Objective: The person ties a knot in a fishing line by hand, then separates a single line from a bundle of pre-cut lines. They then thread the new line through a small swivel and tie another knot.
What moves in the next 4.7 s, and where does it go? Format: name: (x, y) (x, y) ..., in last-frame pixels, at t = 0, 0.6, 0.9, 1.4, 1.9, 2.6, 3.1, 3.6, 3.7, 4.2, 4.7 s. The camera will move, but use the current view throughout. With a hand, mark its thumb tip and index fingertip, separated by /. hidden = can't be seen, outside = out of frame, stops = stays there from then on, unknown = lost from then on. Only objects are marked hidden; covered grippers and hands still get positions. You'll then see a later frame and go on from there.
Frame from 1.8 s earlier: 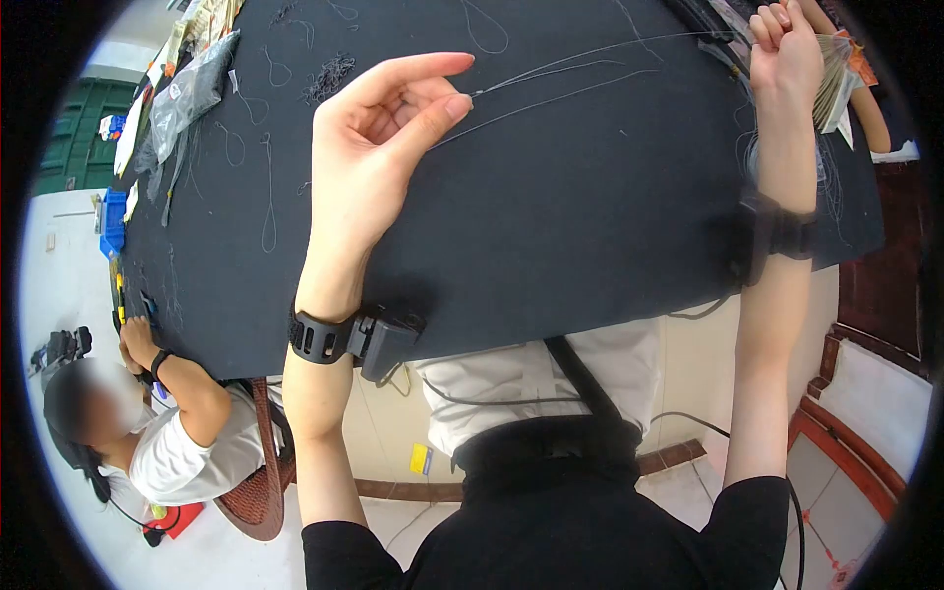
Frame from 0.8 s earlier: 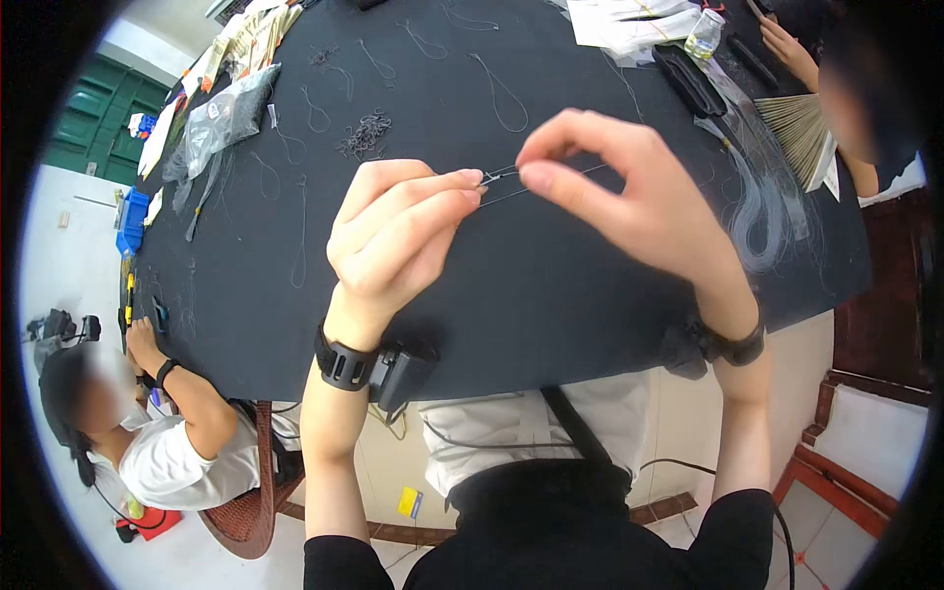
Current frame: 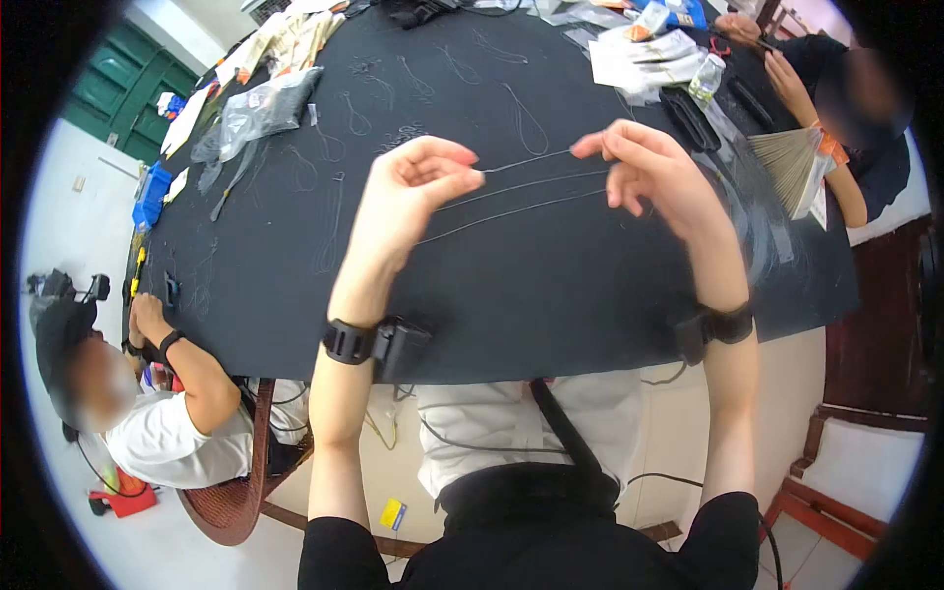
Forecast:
thin fishing line with swivel tied on: (543, 156) (462, 270) (491, 266) stops
small dark metal swivel: hidden hidden hidden (421, 134) (428, 120) (530, 309) (586, 275) (643, 239) (643, 239) hidden hidden
bundle of gray pre-cut fishing lines: (755, 233) (755, 233) (755, 233) (755, 233) (755, 233) (755, 233) (755, 233) (733, 251) (737, 261) (709, 291) (699, 287)
left hand: (475, 176)/(473, 161) (349, 271)/(349, 267) (341, 265)/(343, 262) (340, 267)/(344, 261) (338, 268)/(341, 262) (426, 287)/(429, 275) (533, 293)/(536, 285) (575, 262)/(569, 244) (613, 270)/(614, 237) (670, 222)/(671, 215) (662, 226)/(651, 229)
right hand: (611, 130)/(606, 156) (574, 136)/(585, 126) (438, 144)/(440, 137) (426, 130)/(434, 127) (433, 114)/(436, 104) (541, 300)/(540, 288) (609, 232)/(617, 224) (719, 180)/(724, 177) (718, 181)/(718, 177) (681, 224)/(676, 215) (681, 202)/(683, 189)

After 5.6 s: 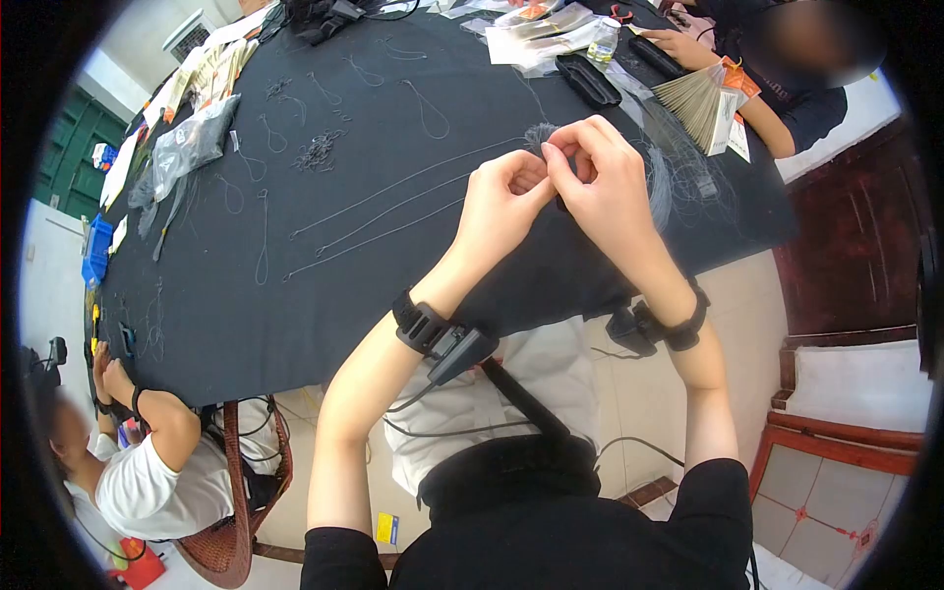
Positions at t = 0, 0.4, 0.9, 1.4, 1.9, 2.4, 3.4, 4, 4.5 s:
bundle of gray pre-cut fishing lines: (658, 192) (656, 197) (588, 221) (597, 225) (597, 225) (620, 230) (642, 161) stops
single thin gray fishing line: hidden hidden hidden hidden (552, 126) (620, 149) (595, 93) (353, 283) (289, 311)
left hand: (557, 177)/(551, 178) (558, 179)/(549, 184) (562, 181)/(549, 187) (562, 183)/(545, 188) (559, 180)/(544, 185) (565, 194)/(549, 198) (565, 102)/(595, 96) (289, 278)/(265, 229) (439, 219)/(444, 223)
right hand: (554, 154)/(558, 147) (541, 145)/(551, 133) (560, 132)/(562, 132) (564, 124)/(559, 120) (557, 125)/(560, 125) (666, 7)/(675, 9) (593, 12)/(570, 18) (432, 210)/(430, 214) (464, 218)/(467, 222)

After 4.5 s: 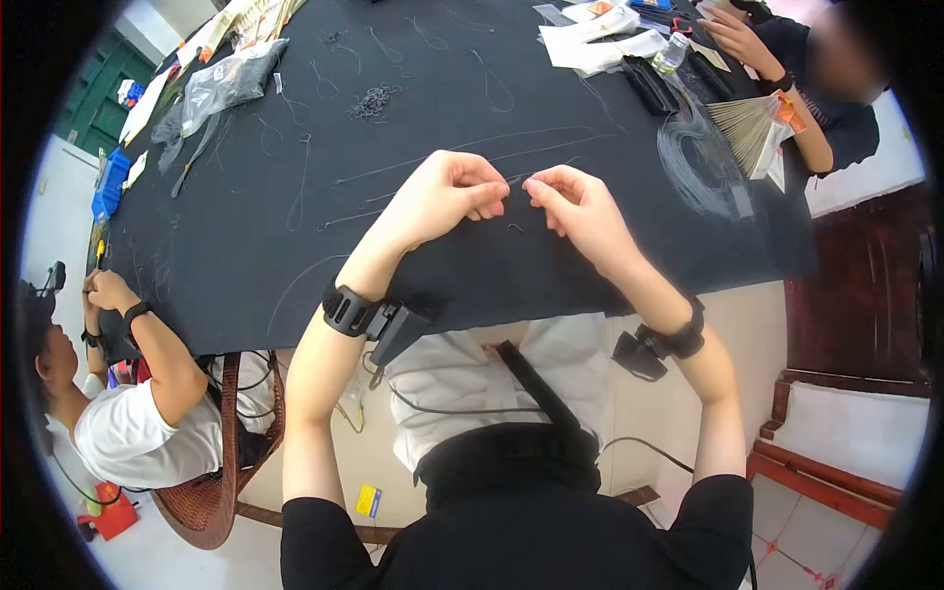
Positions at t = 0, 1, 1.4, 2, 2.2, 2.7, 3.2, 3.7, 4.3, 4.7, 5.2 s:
small dark metal swivel: (515, 227) (511, 208) (506, 201) (513, 194) (517, 194) (507, 193) stops

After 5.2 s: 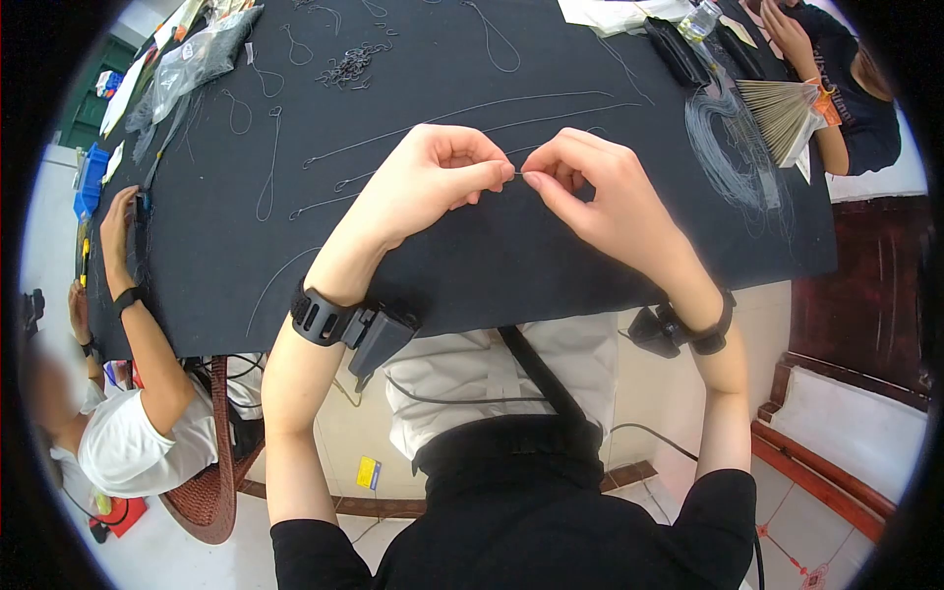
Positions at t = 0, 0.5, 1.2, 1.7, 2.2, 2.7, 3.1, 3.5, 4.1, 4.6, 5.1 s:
small dark metal swivel: (518, 174) (510, 165) (513, 171) (522, 161) (691, 209) (510, 117) (486, 110) (516, 136) (526, 151) stops
single thin gray fishing line: (302, 254) (304, 249) (307, 249) (289, 278) (669, 192) (608, 108) (567, 104) (544, 174) (543, 177) (554, 181) (558, 180)
left hand: (510, 167)/(511, 175) (504, 164)/(501, 173) (508, 170)/(507, 178) (515, 158)/(516, 162) (688, 208)/(679, 205) (495, 114)/(501, 124) (475, 104)/(481, 114) (498, 136)/(501, 132) (509, 158)/(513, 147) (499, 156)/(508, 143) (503, 165)/(510, 150)
right hand: (537, 182)/(539, 172) (530, 187)/(527, 164) (526, 178)/(530, 172) (511, 213)/(488, 250) (589, 115)/(558, 112) (742, 66)/(735, 62) (651, 30)/(637, 52) (563, 114)/(536, 130) (540, 136)/(506, 108) (542, 136)/(513, 108) (540, 142)/(514, 130)

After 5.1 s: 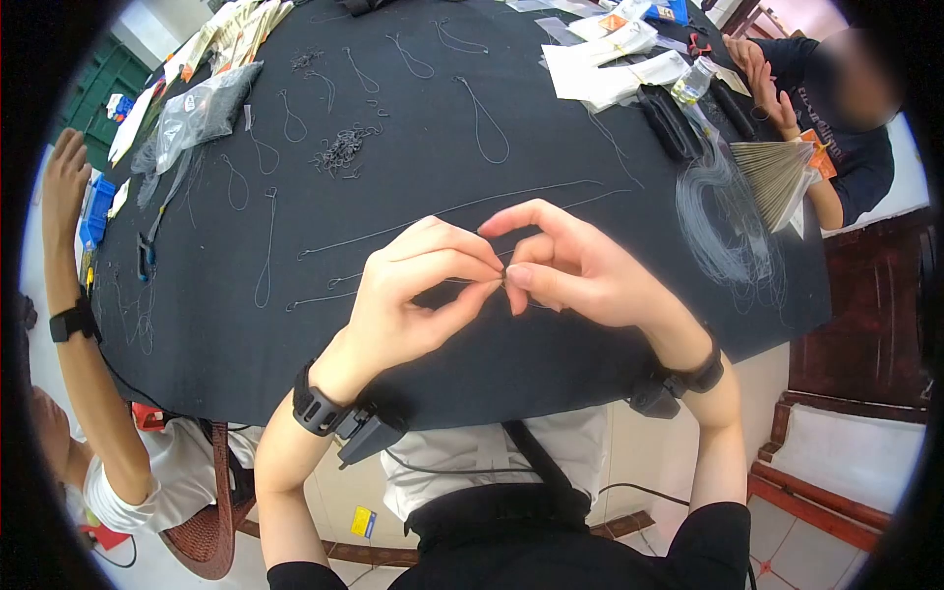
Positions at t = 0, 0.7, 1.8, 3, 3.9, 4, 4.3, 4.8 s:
small dark metal swivel: (503, 276) (502, 280) (503, 283) (506, 292) (502, 277) (506, 283) (510, 289) (517, 297)
single thin gray fishing line: (534, 305) (532, 296) (511, 288) (509, 276) (511, 278) (513, 278) (514, 280) (545, 289)
left hand: (482, 287)/(488, 278) (482, 284)/(486, 278) (481, 289)/(487, 283) (484, 299)/(494, 292) (484, 282)/(490, 276) (487, 288)/(494, 282) (489, 295)/(498, 288) (496, 300)/(506, 294)
right hand: (516, 271)/(494, 251) (524, 277)/(521, 283) (520, 283)/(519, 288) (516, 264)/(521, 263) (529, 286)/(534, 291) (529, 283)/(530, 291) (528, 280)/(527, 288) (527, 263)/(519, 276)

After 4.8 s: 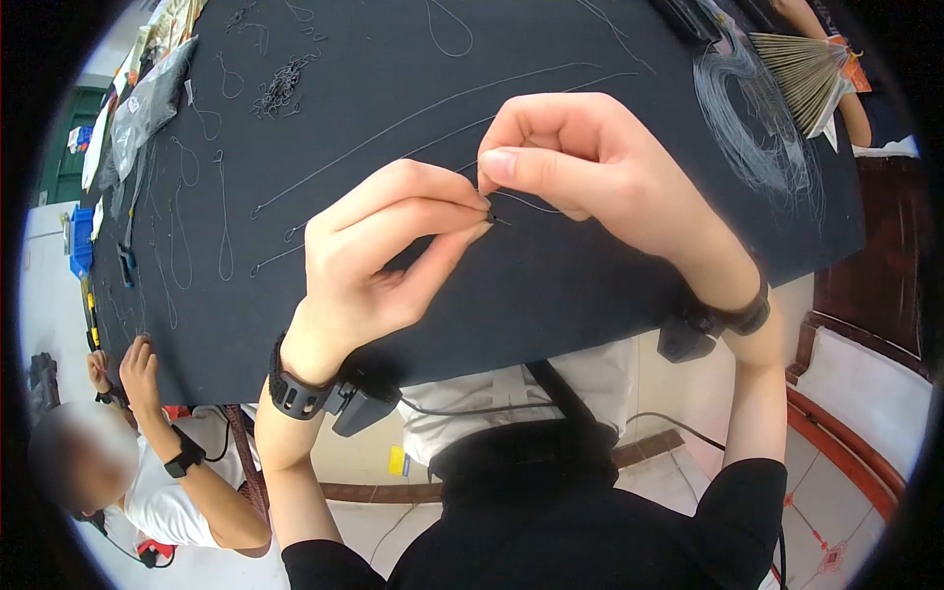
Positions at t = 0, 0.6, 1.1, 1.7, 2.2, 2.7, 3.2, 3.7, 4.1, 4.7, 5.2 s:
small dark metal swivel: (491, 217) (493, 217) (495, 217) (486, 210) (490, 211) (494, 212) (455, 172) (495, 207) (502, 218) (458, 170) (497, 206)
single thin gray fishing line: (528, 202) (473, 230) (527, 206) (498, 213) (512, 205) (526, 197) (468, 184) (505, 206) (531, 210) (473, 185) (524, 196)
left hand: (465, 225)/(473, 216) (467, 223)/(466, 216) (469, 226)/(475, 215) (457, 211)/(462, 203) (460, 209)/(470, 198) (470, 217)/(474, 209) (438, 181)/(437, 172) (469, 211)/(479, 204) (476, 224)/(480, 215) (438, 180)/(443, 173) (473, 213)/(483, 205)
right hand: (493, 168)/(488, 188) (487, 221)/(480, 228) (491, 150)/(484, 178) (479, 189)/(481, 198) (495, 210)/(503, 221) (487, 160)/(482, 166) (501, 228)/(517, 227) (494, 185)/(501, 196) (487, 163)/(479, 176) (506, 216)/(518, 222) (496, 173)/(488, 189)

